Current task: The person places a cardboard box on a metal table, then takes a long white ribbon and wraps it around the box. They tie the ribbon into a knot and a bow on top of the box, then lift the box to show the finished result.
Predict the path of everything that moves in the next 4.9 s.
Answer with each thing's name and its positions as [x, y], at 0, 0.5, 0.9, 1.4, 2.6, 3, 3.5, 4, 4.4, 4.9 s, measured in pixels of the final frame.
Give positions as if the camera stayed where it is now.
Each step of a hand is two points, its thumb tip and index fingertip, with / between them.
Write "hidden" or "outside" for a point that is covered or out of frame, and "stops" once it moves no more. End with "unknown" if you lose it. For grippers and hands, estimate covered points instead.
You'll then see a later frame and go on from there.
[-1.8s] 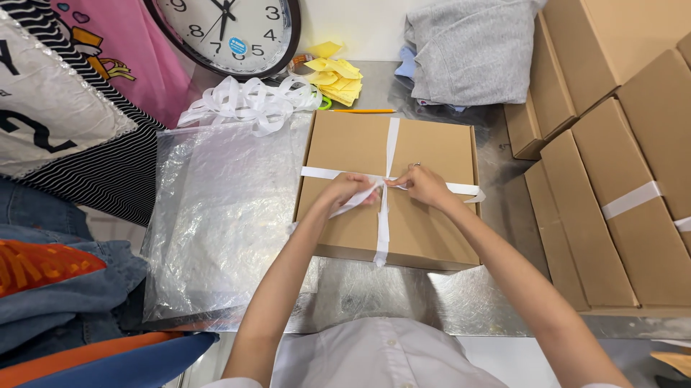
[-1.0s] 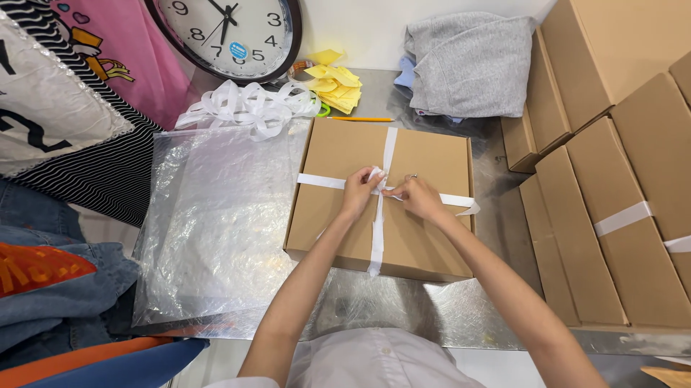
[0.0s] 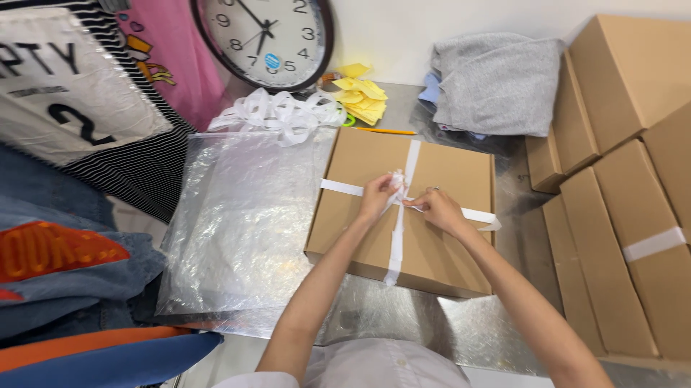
long white ribbon: [402, 198] [402, 196] [404, 195] [404, 194] [405, 190] [409, 189] stops
right hand: [427, 213]/[410, 209] [426, 210]/[411, 206] [429, 210]/[412, 205] [428, 211]/[413, 207] [437, 196]/[435, 186] [437, 194]/[434, 185] [397, 248]/[411, 245] [410, 254]/[410, 255] [405, 275]/[411, 273] [407, 227]/[416, 222]

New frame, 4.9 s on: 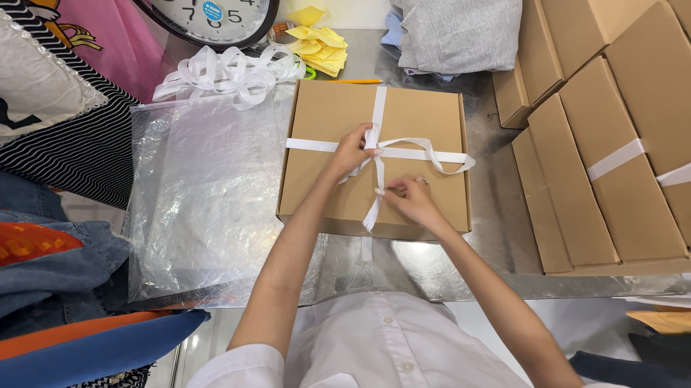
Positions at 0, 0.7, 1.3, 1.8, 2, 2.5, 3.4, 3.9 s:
long white ribbon: [378, 152] [377, 154] [370, 151] [362, 149] [387, 150] [423, 156] [456, 151] [410, 154]
left hand: [378, 155]/[372, 127] [379, 160]/[372, 128] [365, 143]/[355, 136] [342, 135]/[341, 146] [337, 131]/[332, 135] [400, 139]/[391, 122] [395, 168]/[394, 144] [340, 149]/[335, 142]
right hand: [378, 194]/[387, 188] [377, 202]/[382, 199] [389, 176]/[393, 160] [363, 140]/[362, 135] [386, 130]/[384, 127] [425, 157]/[415, 144] [490, 153]/[516, 129] [432, 169]/[438, 147]

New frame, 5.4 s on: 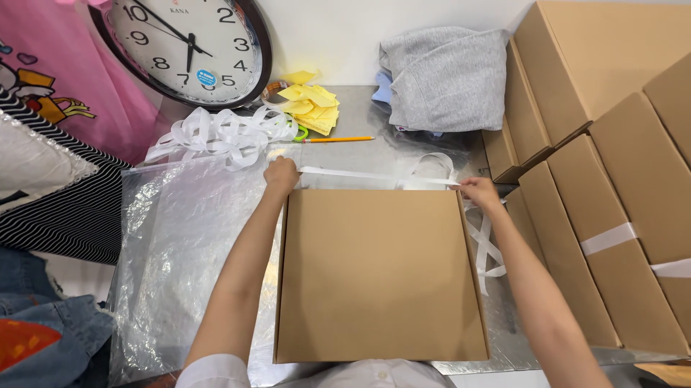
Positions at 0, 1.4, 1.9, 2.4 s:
flat brown cardboard box: [378, 274] [360, 281] [276, 311] [253, 320]
long white ribbon: [432, 181] [460, 193] [429, 202] [449, 203]
left hand: [298, 172]/[292, 172] [364, 221]/[346, 216] [221, 270]/[227, 266] [182, 281]/[198, 283]
right hand: [454, 187]/[457, 184] [459, 182]/[464, 177] [370, 231]/[374, 186] [414, 199]/[415, 183]

